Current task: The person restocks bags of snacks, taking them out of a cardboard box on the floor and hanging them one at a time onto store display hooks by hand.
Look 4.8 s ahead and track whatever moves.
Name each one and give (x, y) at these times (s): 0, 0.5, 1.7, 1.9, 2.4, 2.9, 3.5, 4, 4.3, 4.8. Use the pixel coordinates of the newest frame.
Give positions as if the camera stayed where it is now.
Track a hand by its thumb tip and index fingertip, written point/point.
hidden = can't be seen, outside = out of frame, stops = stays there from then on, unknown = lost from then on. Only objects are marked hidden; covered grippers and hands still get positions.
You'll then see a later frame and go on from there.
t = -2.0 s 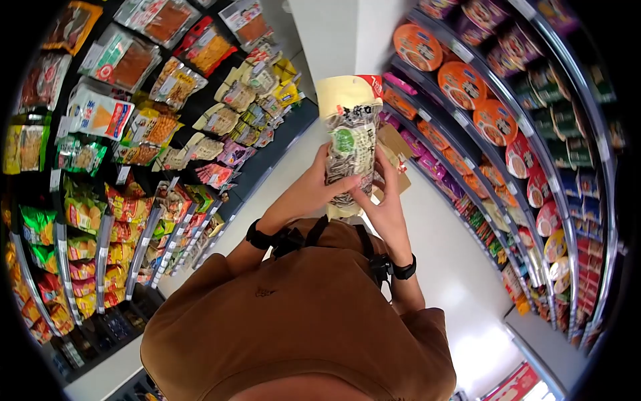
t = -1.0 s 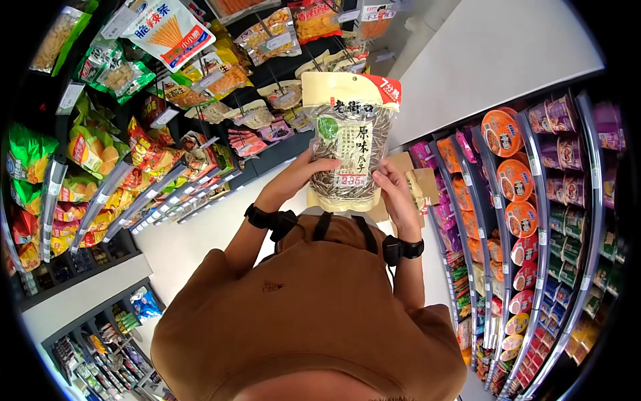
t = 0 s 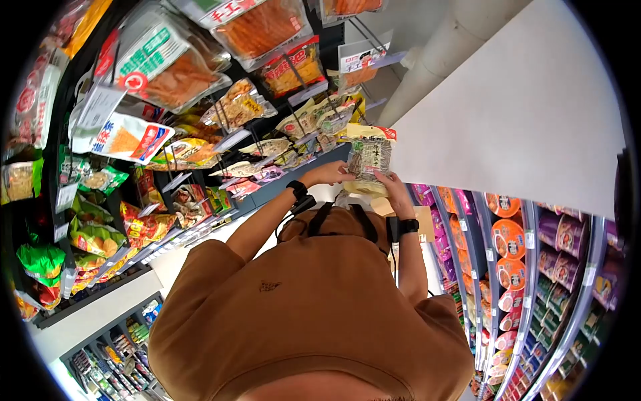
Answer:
cream bag of dark striped sunflower seeds: (369, 157) (370, 138) (372, 133) (369, 130) (373, 137) (371, 132) (368, 129) (366, 117) (365, 115) (335, 116)
left hand: (354, 176)/(345, 166) (356, 157)/(349, 152) (353, 161)/(345, 155) (347, 165)/(339, 159) (349, 161)/(341, 154) (350, 165)/(342, 157) (350, 163)/(342, 157) (343, 160)/(335, 157) (345, 166)/(339, 162) (343, 173)/(339, 172)
right hand: (379, 171)/(380, 169) (378, 145)/(379, 147) (381, 144)/(379, 138) (376, 142)/(376, 136) (382, 152)/(381, 144) (379, 146)/(378, 138) (374, 143)/(373, 138) (371, 135)/(372, 130) (365, 128)/(371, 122) (372, 150)/(369, 150)

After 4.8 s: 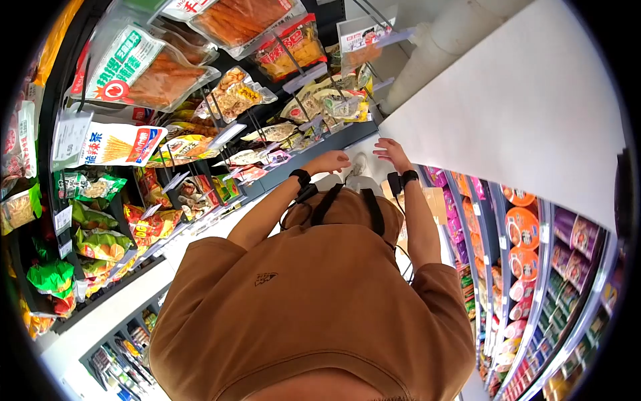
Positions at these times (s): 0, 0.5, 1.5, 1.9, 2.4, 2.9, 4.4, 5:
cream bag of dark striped sunflower seeds: hidden (411, 224) (411, 224) (411, 224) (411, 224) (409, 224) (412, 237) (382, 241)
left hand: (351, 162)/(347, 160) (339, 200)/(337, 199) (400, 266)/(394, 262) (396, 251)/(391, 250) (396, 229)/(392, 228) (395, 233)/(393, 229) (411, 235)/(407, 228) (359, 275)/(366, 243)
right hand: (382, 137)/(379, 136) (371, 209)/(368, 208) (403, 280)/(399, 277) (400, 272)/(396, 271) (407, 244)/(403, 244) (403, 236)/(402, 237) (407, 259)/(407, 258) (392, 272)/(391, 270)

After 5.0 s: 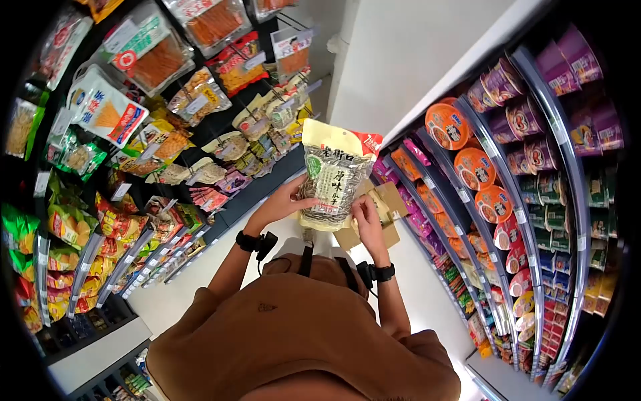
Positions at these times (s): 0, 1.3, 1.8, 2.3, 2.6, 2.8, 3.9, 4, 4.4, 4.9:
cream bag of dark striped sunflower seeds: (334, 176) (289, 133) (330, 138) (329, 161) (318, 176) (317, 180) (309, 165) (311, 160) (375, 166) (378, 178)
left hand: (318, 202)/(317, 174) (277, 181)/(269, 147) (279, 207)/(278, 168) (256, 213)/(260, 188) (270, 233)/(273, 195) (272, 240)/(277, 199) (296, 215)/(288, 182) (305, 210)/(294, 178) (359, 233)/(354, 188) (350, 185)/(351, 177)
right hand: (355, 204)/(354, 206) (314, 197)/(323, 170) (304, 190)/(323, 157) (351, 189)/(328, 168) (333, 218)/(309, 192) (330, 224)/(308, 197) (330, 206)/(346, 177) (330, 210)/(348, 178) (371, 210)/(387, 170) (415, 194)/(389, 183)

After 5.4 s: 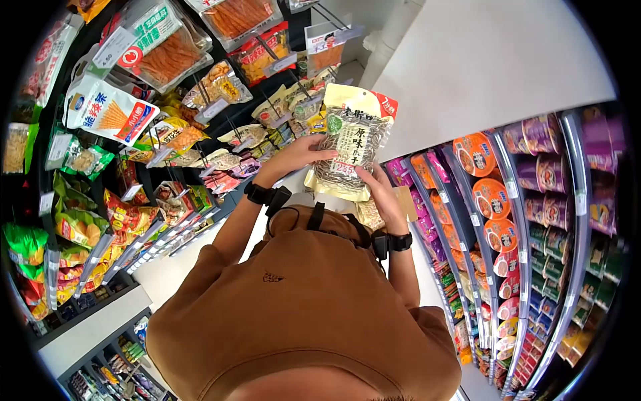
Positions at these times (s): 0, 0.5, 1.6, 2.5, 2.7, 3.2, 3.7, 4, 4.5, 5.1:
cream bag of dark striped sunflower seeds: (353, 141) (323, 121) (320, 137) (316, 128) (315, 125) (310, 116) (308, 107) (308, 100) stops
left hand: (336, 150)/(337, 144) (305, 127)/(305, 121) (300, 142)/(297, 145) (292, 141)/(290, 146) (294, 144)/(291, 148) (292, 143)/(289, 148) (289, 146)/(288, 152) (299, 148)/(297, 152) (318, 149)/(313, 151) (371, 212)/(366, 212)
right hand: (361, 165)/(358, 155) (323, 126)/(328, 126) (326, 129)/(325, 135) (321, 119)/(319, 125) (319, 116)/(315, 122) (313, 106)/(320, 112) (324, 106)/(323, 108) (321, 122)/(319, 128) (347, 178)/(344, 181) (366, 253)/(362, 253)

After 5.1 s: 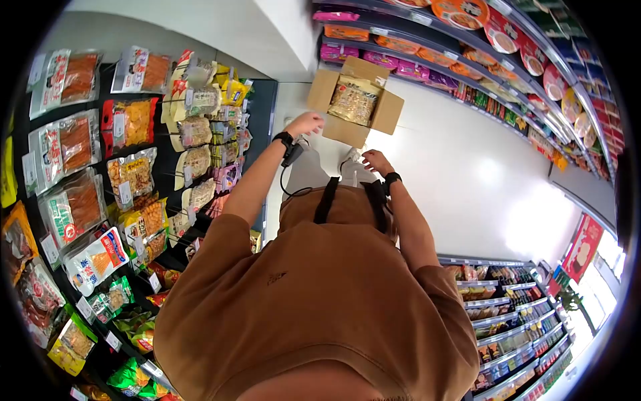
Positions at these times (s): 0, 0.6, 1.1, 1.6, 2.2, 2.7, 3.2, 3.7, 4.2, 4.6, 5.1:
cream bag of pale tangerine-peel sunflower seeds: (348, 98) (348, 98) (348, 98) (347, 92) (352, 94) (369, 102) (357, 123) (307, 156) (267, 235) (283, 286) (279, 289)
left hand: (323, 117)/(322, 120) (349, 144)/(345, 147) (354, 114)/(352, 119) (349, 110)/(348, 114) (347, 107)/(348, 112) (359, 110)/(359, 116) (350, 141)/(347, 147) (288, 210)/(290, 207) (255, 290)/(263, 279) (289, 317)/(287, 293) (288, 315)/(288, 291)
right hand: (363, 151)/(362, 153) (380, 162)/(376, 164) (373, 127)/(369, 129) (362, 128)/(357, 132) (370, 125)/(366, 127) (378, 127)/(372, 130) (360, 130)/(354, 130) (319, 178)/(321, 165) (298, 260)/(286, 242) (323, 308)/(302, 284) (318, 315)/(299, 290)

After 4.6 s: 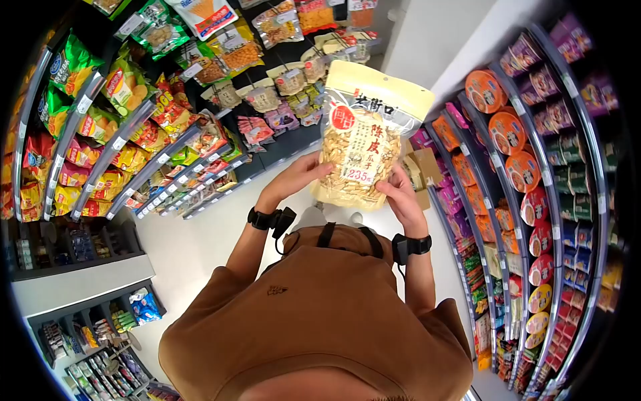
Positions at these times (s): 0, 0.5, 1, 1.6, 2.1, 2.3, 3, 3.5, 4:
cream bag of pale tangerine-peel sunflower seeds: (365, 137) (363, 132) (358, 141) (310, 155) (297, 164) (319, 155) (313, 171) (306, 180) (302, 178)
left hand: (333, 163)/(340, 156) (344, 156)/(350, 151) (342, 160)/(346, 157) (304, 179)/(309, 172) (290, 202)/(290, 188) (284, 202)/(295, 188) (277, 201)/(280, 191) (273, 210)/(277, 201) (272, 207)/(276, 199)
right hand: (377, 180)/(376, 152) (379, 173)/(381, 147) (401, 180)/(396, 163) (336, 198)/(346, 168) (305, 188)/(316, 157) (337, 169)/(321, 161) (331, 174)/(289, 187) (322, 178)/(282, 199) (324, 177)/(280, 196)

